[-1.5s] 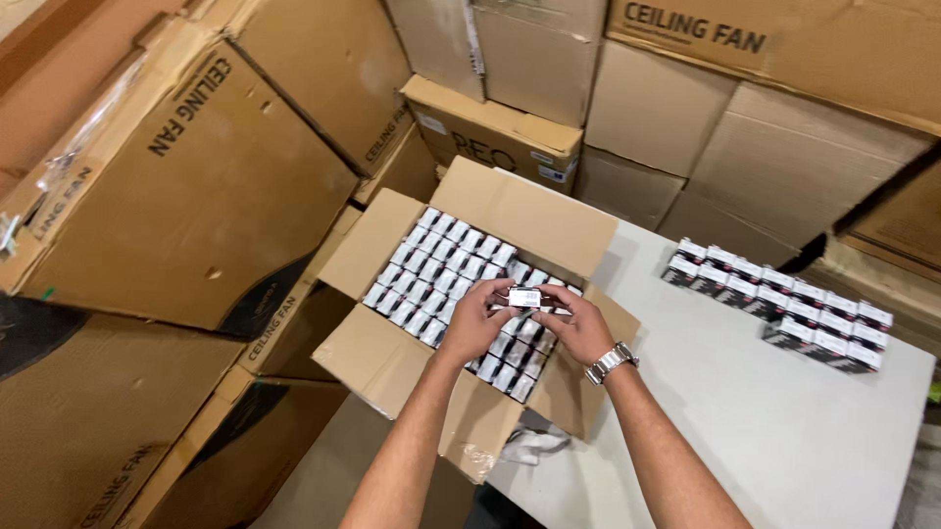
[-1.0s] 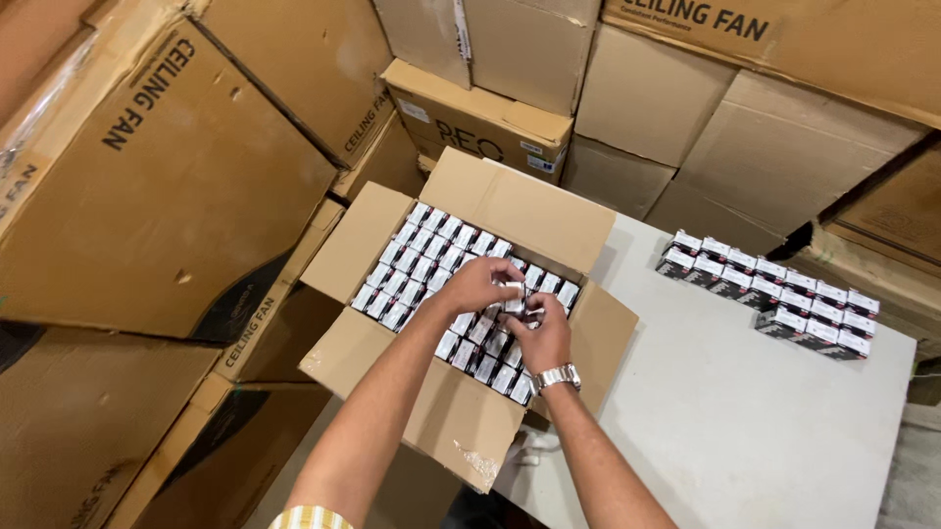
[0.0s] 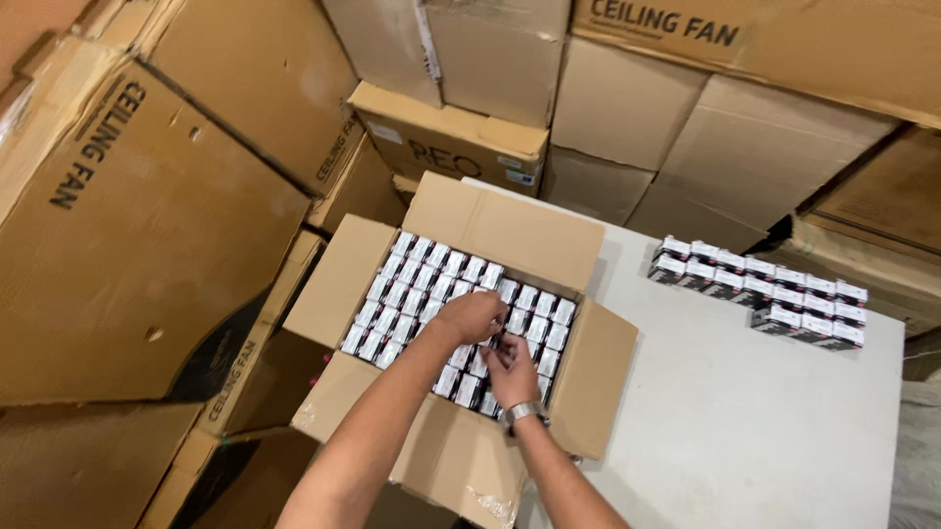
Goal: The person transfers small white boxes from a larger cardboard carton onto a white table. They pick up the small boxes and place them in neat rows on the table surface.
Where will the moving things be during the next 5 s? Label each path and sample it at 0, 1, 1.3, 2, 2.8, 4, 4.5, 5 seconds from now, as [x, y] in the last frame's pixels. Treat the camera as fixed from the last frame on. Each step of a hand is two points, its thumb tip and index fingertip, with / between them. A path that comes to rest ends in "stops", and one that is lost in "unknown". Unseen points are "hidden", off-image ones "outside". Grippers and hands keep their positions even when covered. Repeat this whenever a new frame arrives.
small white and black box: [778, 319] [778, 319] [781, 318] [644, 272] [499, 306] stops
small white and black box: [810, 329] [810, 329] [810, 329] [810, 329] [810, 329] [808, 319] [798, 320] [759, 318]
left hand: [499, 330]/[497, 327] [773, 336]/[756, 307] [789, 334]/[770, 312] [655, 314]/[624, 276] [521, 335]/[495, 322] [815, 340]/[788, 316] [804, 325]/[782, 312] [769, 323]/[745, 310]
right hand: [481, 348]/[499, 340] [774, 333]/[797, 326] [777, 330]/[787, 324] [651, 276]/[656, 265] [498, 307]/[503, 295] [826, 336]/[835, 328] [793, 341]/[816, 322] [763, 322]/[775, 310]

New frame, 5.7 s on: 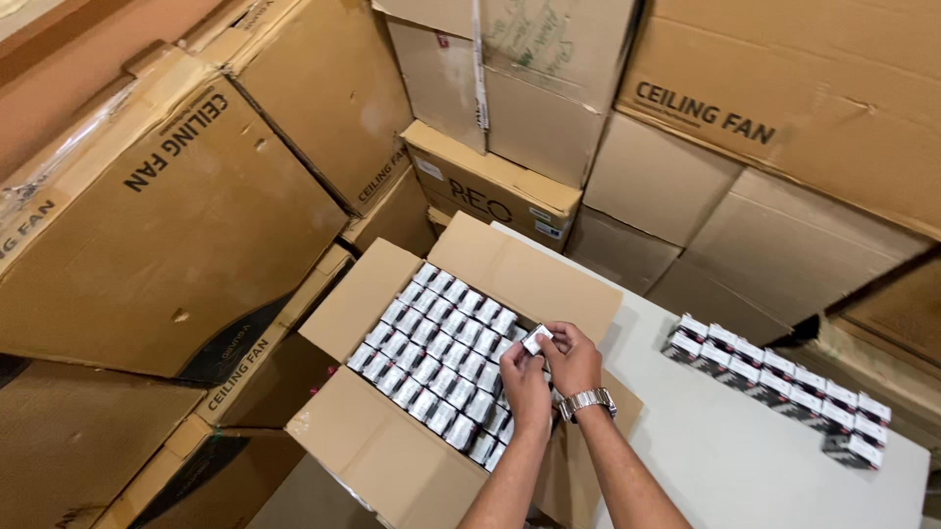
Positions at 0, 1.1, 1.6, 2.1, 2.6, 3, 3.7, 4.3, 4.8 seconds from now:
small white and black box: [859, 453] [859, 453] [859, 453] [846, 458] [656, 400] [502, 432] [479, 443] hidden hidden
left hand: [540, 360]/[519, 344] [583, 367]/[581, 354] [811, 450]/[791, 422] [855, 474]/[824, 437] [678, 439]/[633, 400] [524, 464]/[486, 441] [510, 476]/[475, 441] [687, 367]/[669, 348] [688, 337]/[676, 333]
right hand: [539, 338]/[545, 323] [595, 350]/[602, 344] [843, 470]/[867, 468] [852, 473]/[857, 463] [669, 404]/[666, 385] [508, 424]/[504, 410] [483, 447]/[480, 429] [690, 378]/[705, 369] [687, 367]/[705, 350]

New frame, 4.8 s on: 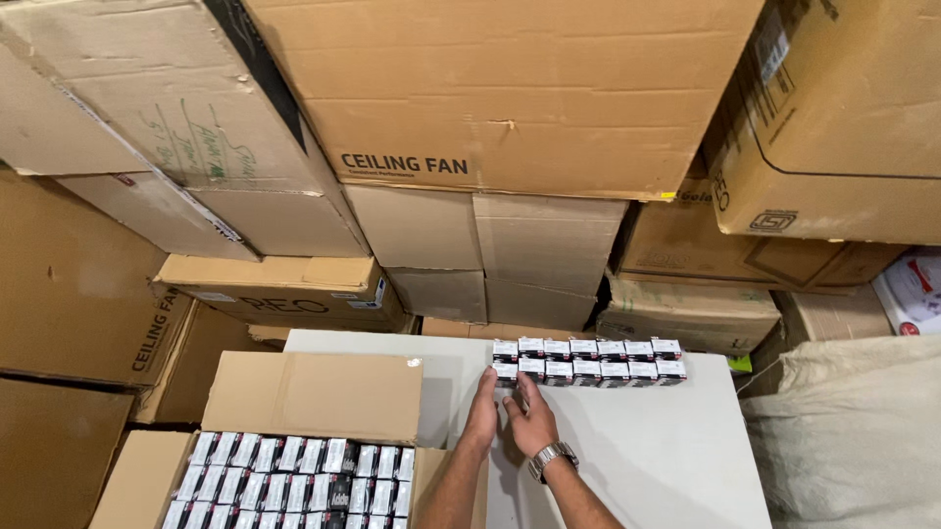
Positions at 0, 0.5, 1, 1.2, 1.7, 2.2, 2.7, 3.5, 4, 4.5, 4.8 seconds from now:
small white and black box: [504, 375] [474, 391] outside outside outside stops
small white and black box: [532, 370] [532, 370] [532, 370] [532, 370] [532, 370] [532, 370] [528, 369] [513, 390] [374, 485] outside outside
left hand: [490, 372]/[490, 365] [463, 417]/[452, 391] outside outside outside [503, 416]/[492, 392] [515, 365]/[525, 366] [505, 393]/[503, 397] [389, 522]/[381, 497] outside outside
right hand: [505, 399]/[517, 370] [479, 399]/[487, 378] outside/[343, 528] outside [379, 527]/[377, 509] [524, 418]/[536, 397] [532, 390]/[538, 355] [521, 394]/[527, 380] [373, 483]/[373, 462] [352, 525]/[353, 510] [359, 512]/[370, 491]

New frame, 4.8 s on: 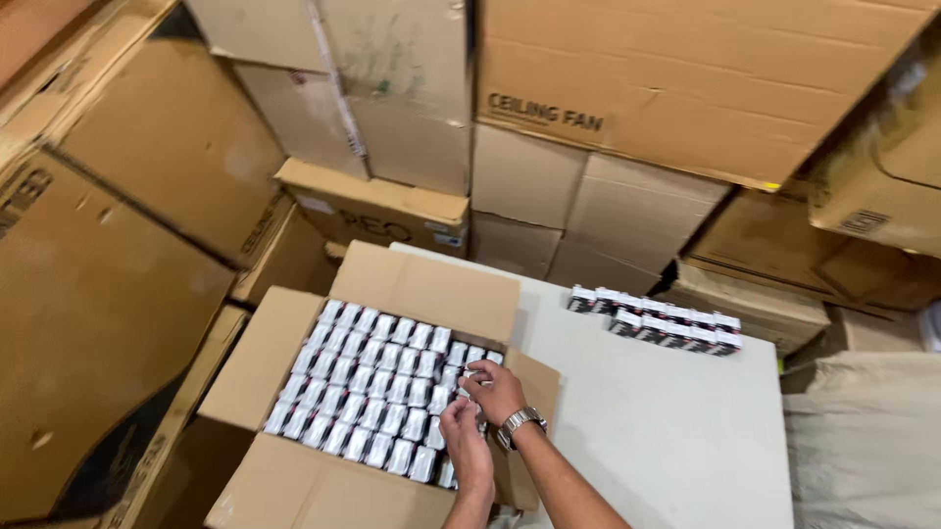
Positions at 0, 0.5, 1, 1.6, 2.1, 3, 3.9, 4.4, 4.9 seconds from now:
small white and black box: [625, 323] [625, 323] [627, 318] [619, 315] [514, 324] [444, 370] hidden hidden [451, 370]
small white and black box: [653, 329] [653, 329] [653, 329] [653, 329] [653, 329] [653, 329] [645, 320] [646, 334] [576, 327]
left hand: [467, 407]/[466, 400] [602, 341]/[592, 318] [624, 322]/[615, 308] [613, 318]/[607, 314] [509, 337]/[506, 336] [462, 386]/[459, 379] [650, 308]/[633, 313] [632, 343]/[634, 329] [572, 344]/[565, 331]
right hand: [462, 381]/[468, 370] [618, 339]/[628, 325] [641, 330]/[648, 317] [634, 321]/[639, 311] [523, 327]/[523, 312] [452, 369]/[461, 352] [654, 351]/[661, 324] [660, 348]/[660, 334] [594, 332]/[589, 321]

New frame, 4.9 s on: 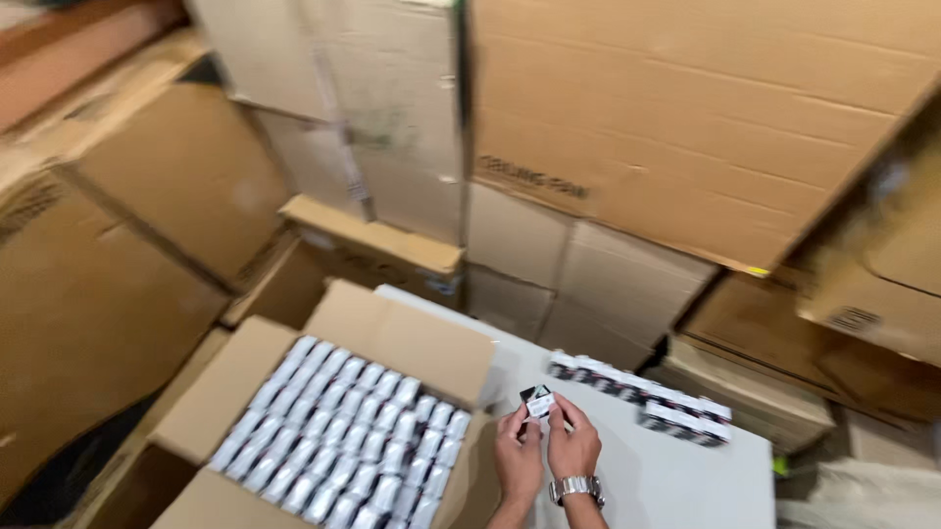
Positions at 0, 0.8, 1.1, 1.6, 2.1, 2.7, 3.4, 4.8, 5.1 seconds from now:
small white and black box: [538, 401] [419, 404] stops
small white and black box: [656, 416] [656, 416] [656, 416] [656, 416] [651, 413] [603, 409] [395, 513] hidden hidden
left hand: [532, 420]/[527, 404] [418, 432]/[417, 423] [425, 426]/[425, 417] [596, 425]/[592, 410] [645, 413]/[636, 398] [599, 412]/[590, 400] outside/[370, 528] [668, 419]/[656, 410] [675, 409]/[666, 407]
right hand: [556, 409]/[553, 396] [426, 406]/[433, 393] [431, 404]/[434, 402] [613, 428]/[621, 420] [658, 436]/[669, 417] [615, 415]/[619, 405] [391, 510]/[398, 495] [681, 439]/[698, 428] [685, 439]/[695, 430]

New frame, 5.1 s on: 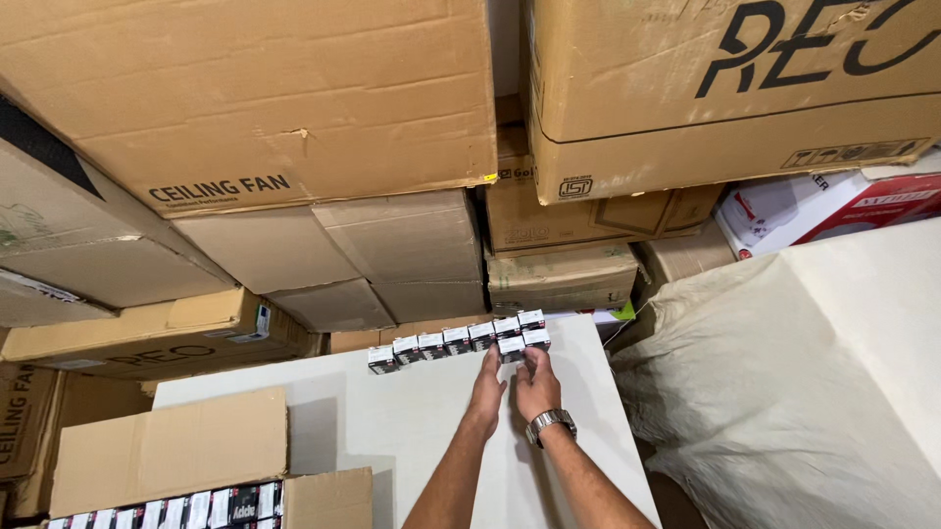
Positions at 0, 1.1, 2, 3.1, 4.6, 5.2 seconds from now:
small white and black box: [512, 348] outside outside hidden hidden hidden
small white and black box: [537, 339] [537, 339] [537, 339] [538, 341] outside outside
left hand: [490, 350]/[492, 345] outside outside [534, 347]/[521, 336] outside [303, 478]/[309, 455]
right hand: [518, 365]/[526, 349] outside outside [548, 350]/[551, 331] outside [330, 467]/[356, 440]

